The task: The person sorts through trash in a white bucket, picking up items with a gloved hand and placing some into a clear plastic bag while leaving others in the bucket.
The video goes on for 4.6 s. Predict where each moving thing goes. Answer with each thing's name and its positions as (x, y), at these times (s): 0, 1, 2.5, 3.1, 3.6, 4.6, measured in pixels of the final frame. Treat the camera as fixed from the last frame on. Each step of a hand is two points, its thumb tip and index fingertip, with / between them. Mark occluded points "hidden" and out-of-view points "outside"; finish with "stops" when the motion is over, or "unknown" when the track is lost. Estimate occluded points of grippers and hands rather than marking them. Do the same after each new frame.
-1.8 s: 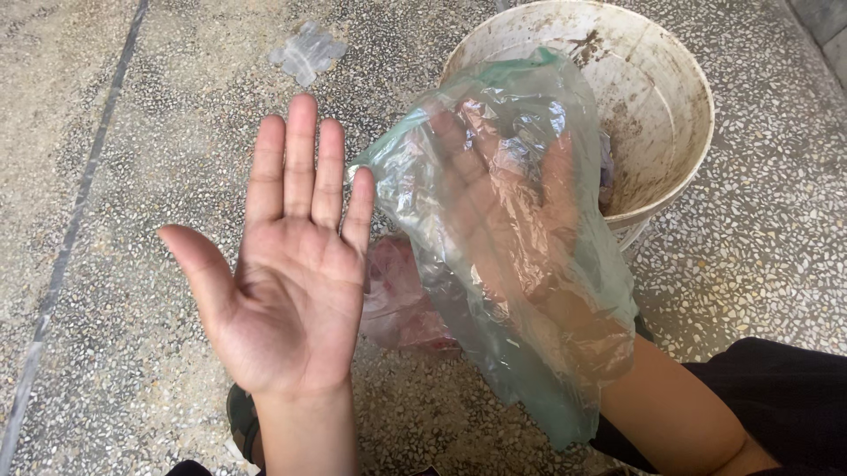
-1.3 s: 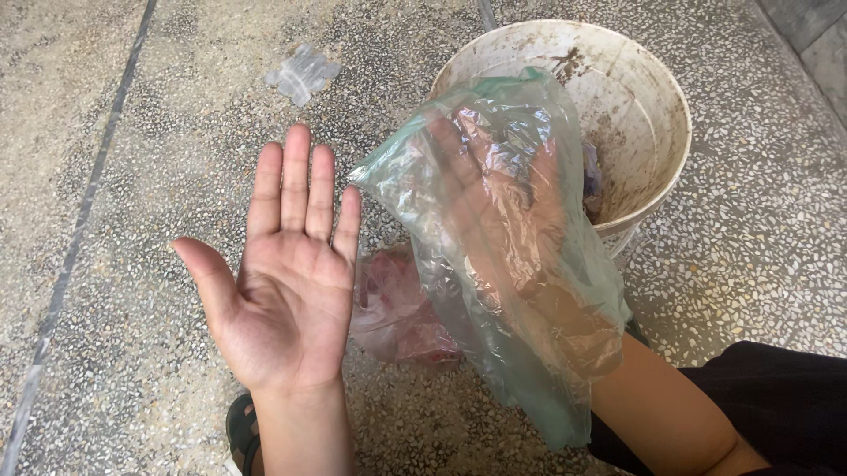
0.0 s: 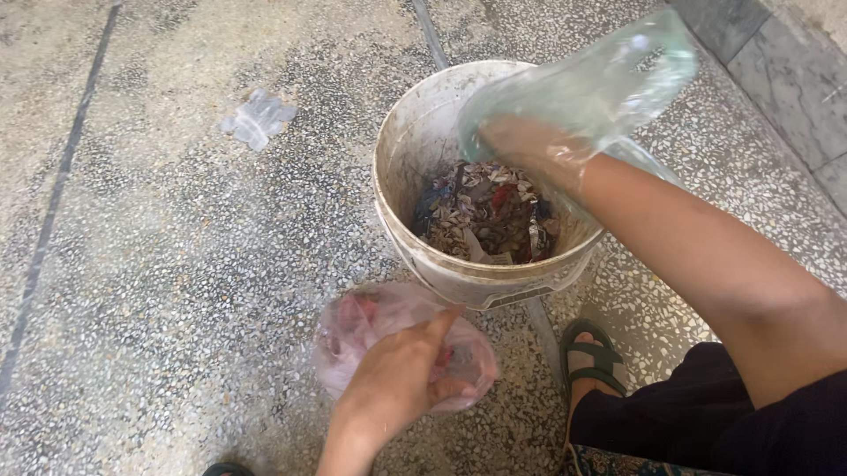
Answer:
pink plastic bag: (390, 341) (414, 297) (386, 334) (370, 358) (333, 396) (370, 373)
green plastic bag: (576, 106) (524, 159) (570, 136) (519, 256) (492, 308) (587, 210)
brown peel scrap: hidden hidden (462, 139) (394, 247) hidden hidden
left hand: (467, 390)/(457, 302) (363, 285)/(359, 230) (302, 310)/(321, 263) (265, 343)/(288, 270) (277, 355)/(267, 254) (345, 321)/(316, 228)
right hand: (484, 127)/(486, 143) (460, 194)/(459, 194) (492, 137)/(486, 121) (413, 261)/(415, 241) (373, 323)/(372, 289) (490, 164)/(496, 137)

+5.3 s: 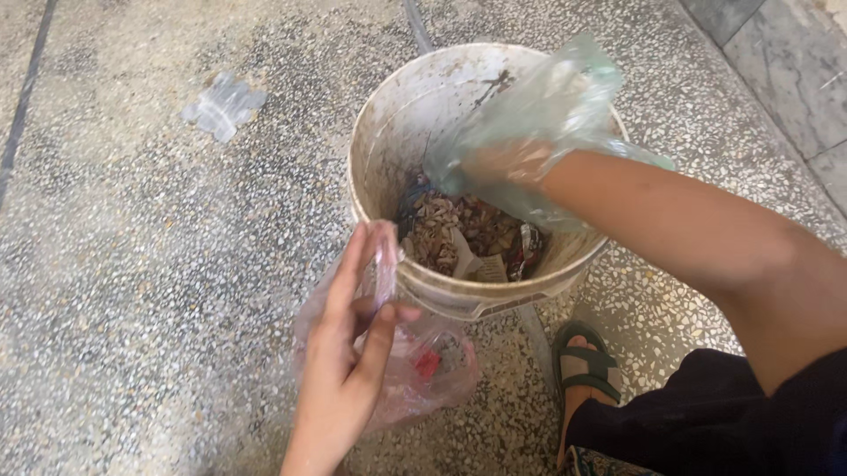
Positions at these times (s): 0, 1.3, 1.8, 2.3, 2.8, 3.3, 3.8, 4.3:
pink plastic bag: (404, 357) (393, 350) (386, 363) (379, 393) (385, 399) (394, 380) (382, 365) (382, 365)
green plastic bag: (543, 132) (563, 117) (563, 234) (516, 319) (513, 348) (670, 164) (550, 133) (514, 160)
curved brown and orange peel: hidden (439, 145) (476, 187) (358, 298) hidden hidden hidden hidden
left hand: (390, 316)/(359, 228) (342, 315)/(297, 224) (286, 350)/(234, 248) (296, 403)/(226, 263) (301, 385)/(216, 250) (286, 333)/(233, 248) (337, 324)/(363, 247) (524, 421)/(444, 293)
right hand: (460, 180)/(446, 172) (461, 147)/(459, 129) (503, 187)/(476, 169) (389, 307)/(362, 296) (374, 330)/(354, 303) (555, 133)/(571, 99) (458, 202)/(455, 179) (445, 212)/(444, 191)

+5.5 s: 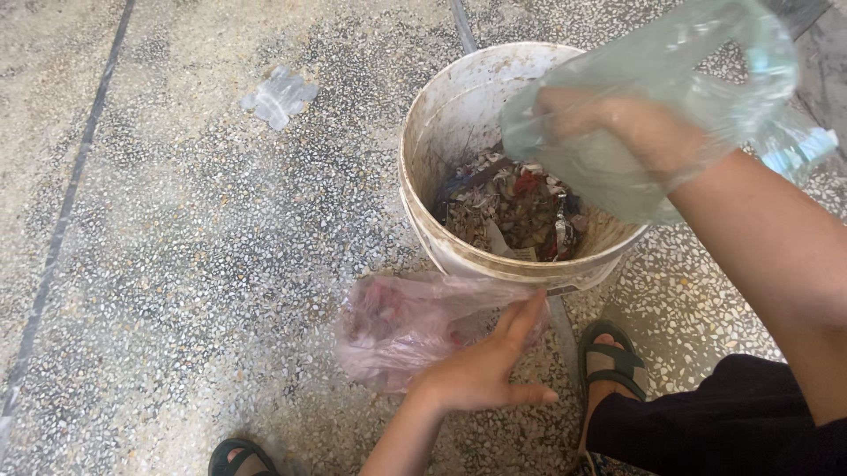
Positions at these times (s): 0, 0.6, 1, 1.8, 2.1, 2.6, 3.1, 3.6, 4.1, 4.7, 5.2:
pink plastic bag: (417, 328) (424, 363) (383, 369) (340, 376) outside stops
green plastic bag: (648, 112) (647, 181) (527, 329) (466, 327) (465, 328) (476, 300) (485, 285) (487, 280) (474, 303) (333, 275) (318, 293)
long thin dark peel: hidden (472, 109) (453, 217) hidden hidden hidden hidden hidden hidden hidden hidden
left hand: (556, 401)/(537, 287) (376, 310)/(398, 255) (332, 316)/(283, 212) (288, 297)/(267, 225) (254, 313)/(196, 225) outside/(99, 218) (29, 380)/(144, 215) (86, 349)/(211, 204) (360, 271)/(343, 248) (185, 284)/(190, 246) (152, 303)/(192, 272)
right hand: (532, 132)/(529, 135) (537, 156)/(532, 140) (438, 271)/(424, 256) (387, 305)/(372, 288) (501, 202)/(388, 198) (555, 208)/(406, 183) (579, 204)/(436, 149) (547, 188)/(433, 160) (519, 217)/(394, 188) (402, 337)/(378, 318) (560, 183)/(441, 145)

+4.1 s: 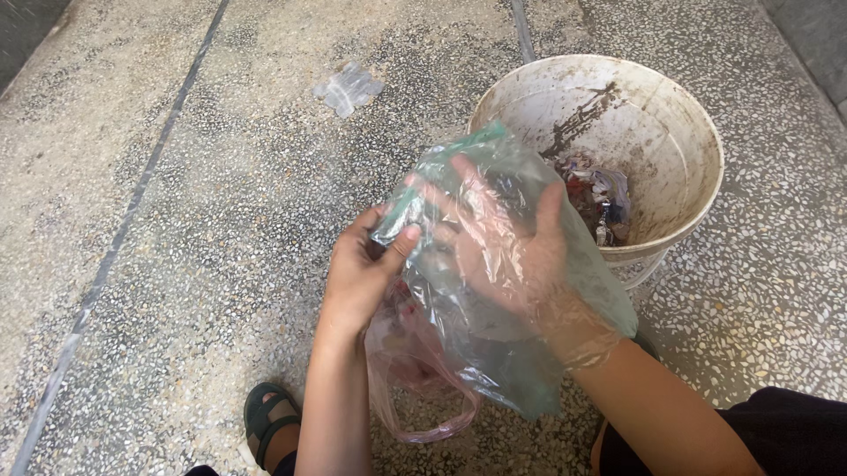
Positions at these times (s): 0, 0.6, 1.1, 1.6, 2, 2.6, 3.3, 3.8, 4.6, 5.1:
green plastic bag: (510, 264) (387, 228) (376, 234) (423, 211) (423, 211) (479, 145) (389, 190) (439, 174) (532, 214) (616, 182)
left hand: (409, 229)/(395, 211) (264, 218)/(271, 189) (242, 224)/(272, 207) (243, 236)/(362, 152) (226, 235)/(342, 147) (426, 257)/(348, 165) (369, 208)/(358, 190) (494, 272)/(490, 236) (520, 295)/(475, 200) (541, 315)/(544, 305)
right hand: (562, 182)/(452, 155) (438, 295)/(416, 281) (603, 165)/(499, 120) (637, 166)/(505, 113) (598, 186)/(495, 115) (519, 161)/(490, 159) (473, 192)/(451, 193) (457, 204)/(469, 163) (595, 178)/(531, 119) (628, 123)/(592, 77)

